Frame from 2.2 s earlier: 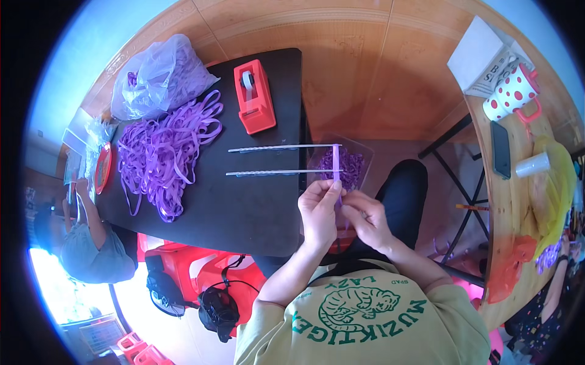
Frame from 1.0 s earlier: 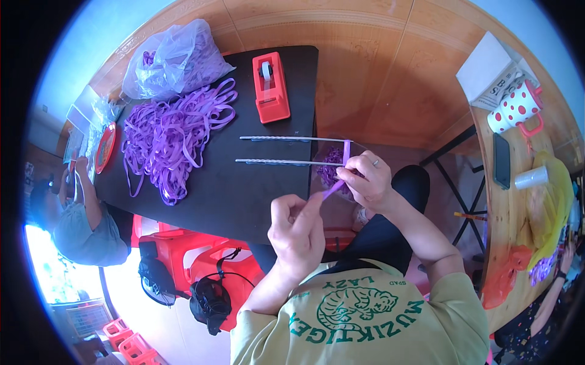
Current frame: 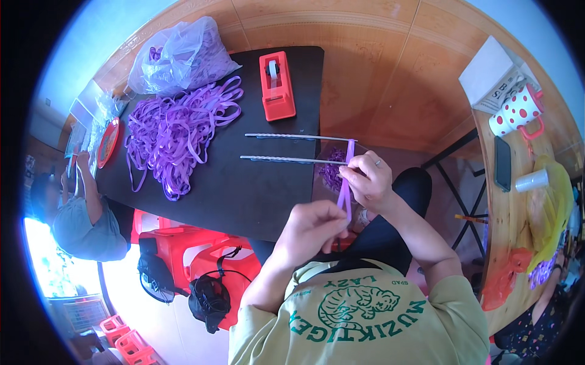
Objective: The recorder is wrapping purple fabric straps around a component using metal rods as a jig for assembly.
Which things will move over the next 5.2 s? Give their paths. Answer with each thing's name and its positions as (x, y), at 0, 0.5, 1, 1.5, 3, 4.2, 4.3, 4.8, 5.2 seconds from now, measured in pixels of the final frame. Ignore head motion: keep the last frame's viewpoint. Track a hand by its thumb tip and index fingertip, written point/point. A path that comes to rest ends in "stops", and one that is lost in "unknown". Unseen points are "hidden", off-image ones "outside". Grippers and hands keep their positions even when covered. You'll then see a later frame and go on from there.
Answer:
purple fabric strap: (346, 181) (346, 182) (350, 178) (354, 143) (344, 157) stops
left hand: (344, 222)/(346, 223) (348, 231)/(347, 231) (351, 236)/(353, 234) (354, 214)/(358, 208) (341, 158)/(347, 150) (343, 163)/(349, 153) (344, 164)/(348, 153) (346, 166)/(348, 160) (344, 174)/(347, 170)
right hand: (346, 176)/(344, 171) (346, 176)/(346, 170) (346, 199)/(345, 191) (348, 127)/(351, 132) (359, 171)/(357, 165) (353, 174)/(356, 169) (354, 173)/(357, 168) (351, 173)/(354, 170) (348, 182)/(349, 178)

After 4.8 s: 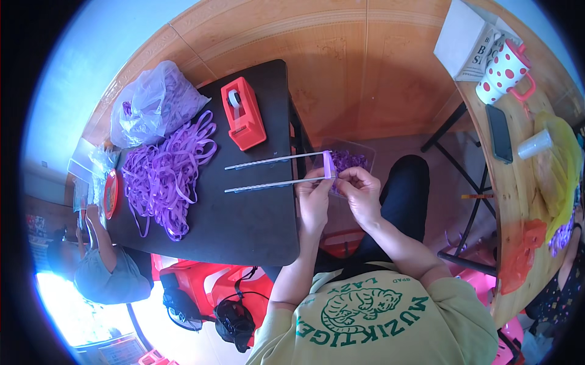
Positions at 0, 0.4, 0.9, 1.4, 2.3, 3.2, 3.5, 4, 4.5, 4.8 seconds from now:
purple fabric strap: (328, 166) (328, 167) (328, 167) (331, 170) (333, 178) (331, 168) stops
piece of clear tape: hidden hidden hidden hidden (236, 113) (282, 115) (334, 165) (331, 164) hidden hidden
left hand: (331, 176)/(332, 169) (329, 184)/(331, 180) (329, 187)/(327, 183) (314, 188)/(324, 184) (324, 178)/(333, 179) (316, 176)/(327, 177) (303, 167)/(323, 178) (312, 167)/(324, 169) (317, 167)/(324, 167) (321, 167)/(325, 171)
right hand: (338, 181)/(339, 178) (335, 193)/(335, 188) (345, 195)/(345, 190) (354, 146)/(350, 143) (240, 113)/(241, 116) (290, 121)/(293, 125) (343, 163)/(347, 165) (337, 162)/(340, 169) (336, 165)/(340, 169) (341, 167)/(345, 169)

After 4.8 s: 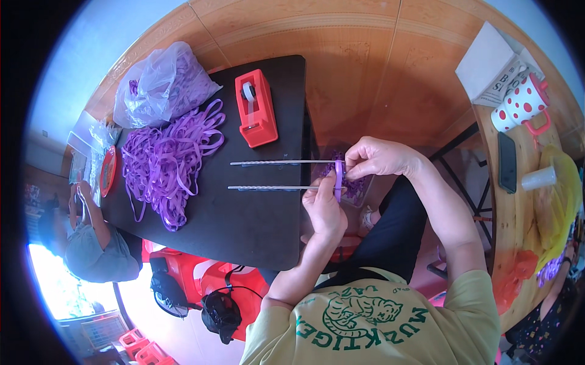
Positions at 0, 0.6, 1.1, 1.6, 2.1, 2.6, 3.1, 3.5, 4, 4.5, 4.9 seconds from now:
purple fabric strap: (339, 180) (337, 181) (339, 179) (339, 178) (345, 178) (343, 180) (341, 177) (337, 178) (338, 181) (353, 174) (380, 140)
left hand: (329, 174)/(333, 179) (326, 185)/(332, 187) (332, 183)/(337, 180) (336, 182)/(339, 179) (343, 180)/(345, 176) (341, 179)/(344, 176) (335, 182)/(337, 181) (330, 184)/(335, 187) (336, 206)/(344, 207) (357, 292)/(363, 289) (214, 204)/(212, 200)
right hand: (350, 177)/(353, 179) (335, 186)/(329, 182) (337, 176)/(328, 179) (333, 149)/(323, 151) (337, 170)/(342, 170) (336, 173)/(340, 173) (354, 175)/(348, 173) (343, 172)/(330, 174) (345, 164)/(328, 151) (349, 168)/(347, 153) (375, 141)/(376, 133)

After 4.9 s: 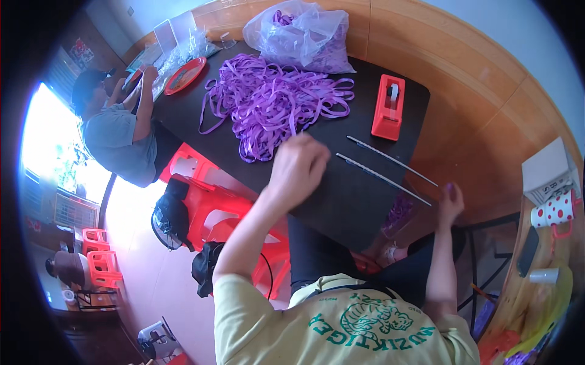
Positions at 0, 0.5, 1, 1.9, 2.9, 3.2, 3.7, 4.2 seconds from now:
purple fabric strap: hidden (360, 164) (430, 241) (418, 196) (406, 223) (423, 208) (427, 206) (420, 219)
left hand: (323, 159)/(321, 155) (355, 194)/(356, 189) (420, 245)/(423, 240) (420, 203)/(419, 191) (419, 209)/(421, 208) (418, 215)/(421, 218) (423, 218)/(423, 223) (414, 238)/(414, 242)
right hand: (446, 187)/(449, 183) (440, 214)/(449, 202) (444, 238)/(443, 234) (411, 208)/(408, 206) (386, 257)/(385, 253) (434, 220)/(440, 213) (420, 218)/(427, 206) (414, 223)/(420, 214)

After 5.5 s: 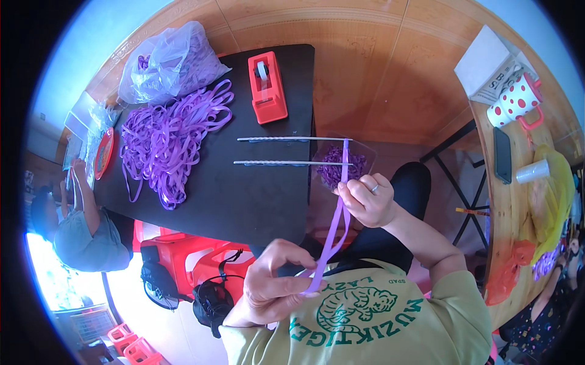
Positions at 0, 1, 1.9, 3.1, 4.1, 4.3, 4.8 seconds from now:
purple fabric strap: (340, 212) (335, 229) (339, 229) (343, 153) (339, 157) stops
left hand: (316, 290)/(321, 282) (319, 324)/(331, 310) (316, 342)/(343, 310) (335, 180)/(336, 171) (344, 147)/(345, 143) stops
right hand: (344, 191)/(344, 187) (341, 188)/(339, 184) (344, 191)/(339, 186) (340, 135)/(338, 140) (344, 154)/(343, 159) (346, 183)/(343, 186) (346, 163)/(350, 155)

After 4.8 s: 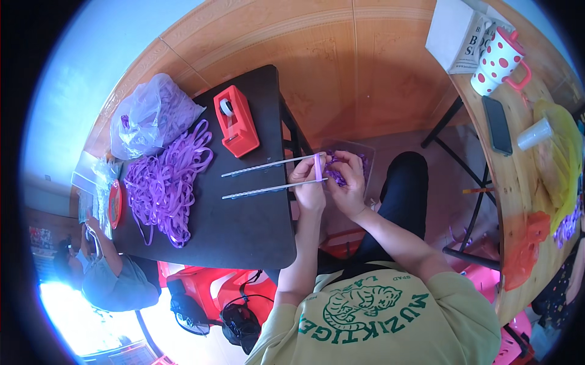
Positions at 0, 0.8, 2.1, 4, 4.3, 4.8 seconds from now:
purple fabric strap: (320, 169) (327, 180) (320, 179) (322, 170) stops
left hand: (320, 159)/(321, 154) (320, 163)/(321, 157) (320, 191)/(327, 190) (322, 173)/(324, 165) stops
right hand: (331, 174)/(332, 166) (343, 233)/(340, 226) (356, 201)/(353, 188) (331, 178)/(329, 182) (342, 192)/(340, 185) (335, 194)/(332, 184)

